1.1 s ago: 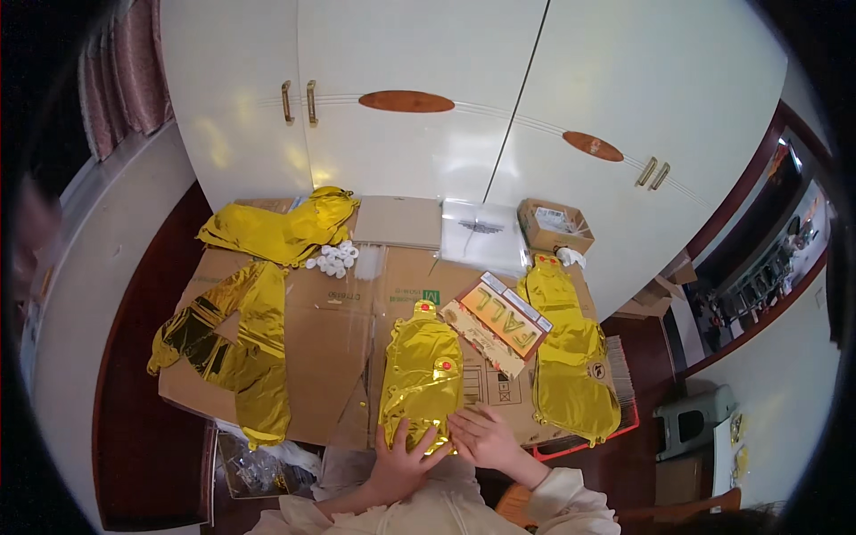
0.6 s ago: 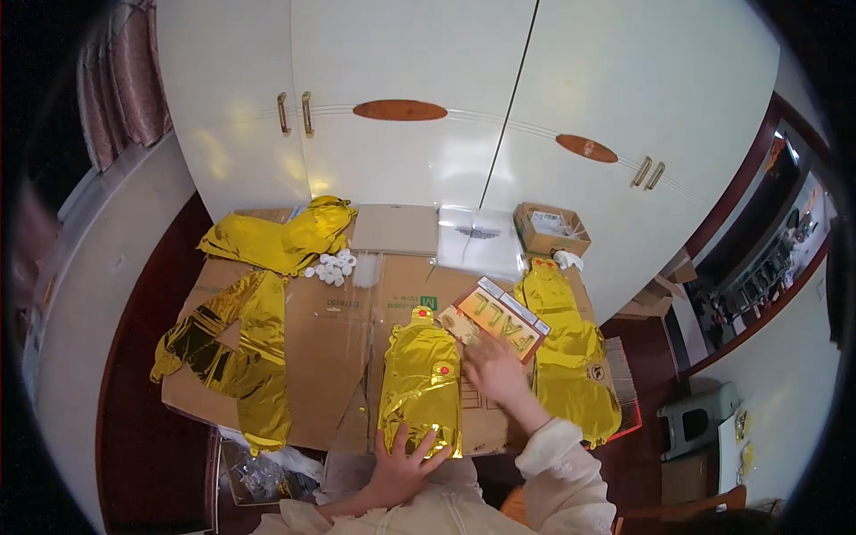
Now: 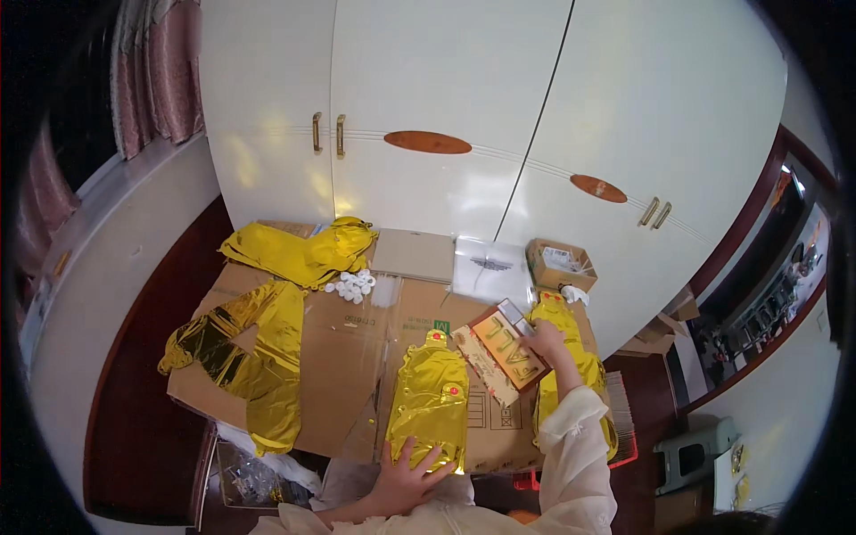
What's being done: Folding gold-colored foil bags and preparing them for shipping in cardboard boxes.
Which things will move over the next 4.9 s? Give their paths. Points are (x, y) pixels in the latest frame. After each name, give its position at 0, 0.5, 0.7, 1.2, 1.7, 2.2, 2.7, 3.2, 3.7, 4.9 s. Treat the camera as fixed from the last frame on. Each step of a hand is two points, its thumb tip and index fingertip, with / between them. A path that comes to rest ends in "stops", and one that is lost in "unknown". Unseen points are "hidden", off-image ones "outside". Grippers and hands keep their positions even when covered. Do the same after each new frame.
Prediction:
FALL printed backing card: (502, 352) (537, 342) (529, 367) (523, 377) stops
left hand: (432, 496)/(451, 467) (439, 497)/(451, 467) (428, 454)/(425, 422) (425, 359)/(417, 342) (426, 361)/(419, 348) (430, 361)/(430, 332) (436, 357)/(437, 340) (425, 386)/(422, 383) (417, 388)/(426, 376) (426, 401)/(430, 372)
right hand: (519, 342)/(533, 321) (572, 317)/(570, 310) (560, 345)/(561, 338) (554, 360)/(556, 352) (539, 365)/(546, 353) (427, 406)/(426, 391) (429, 407)/(426, 392) (432, 409)/(439, 389) (431, 406)/(434, 385) (459, 377)/(477, 350)

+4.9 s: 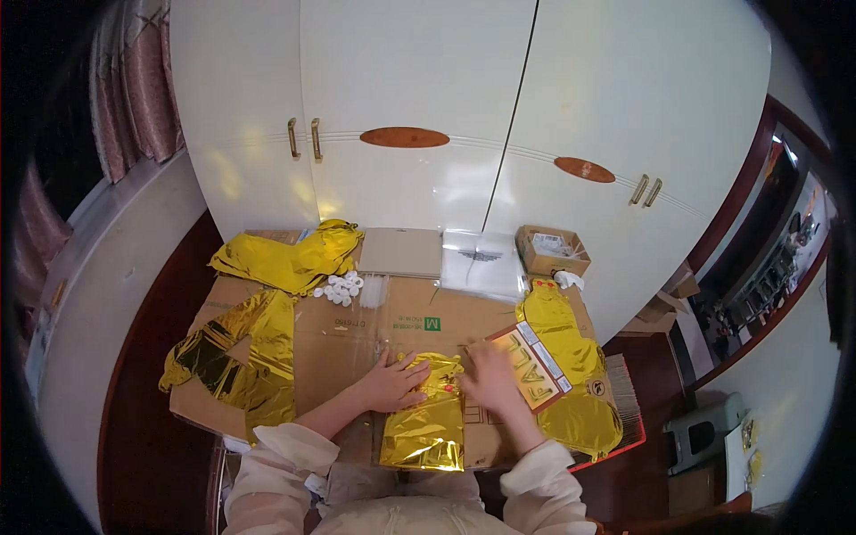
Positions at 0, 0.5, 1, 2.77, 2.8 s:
gold foil balloon with red tabs: (423, 415) (428, 414) (437, 378) stops
FALL printed backing card: (522, 370) (526, 365) (439, 453) (425, 435) (426, 435)
left hand: (423, 399)/(426, 370) (428, 399)/(438, 376) (421, 381)/(428, 367) stops
right hand: (455, 373)/(471, 344) (545, 357)/(560, 338) (467, 502)/(440, 485) (415, 451)/(414, 426) (415, 451)/(414, 426)

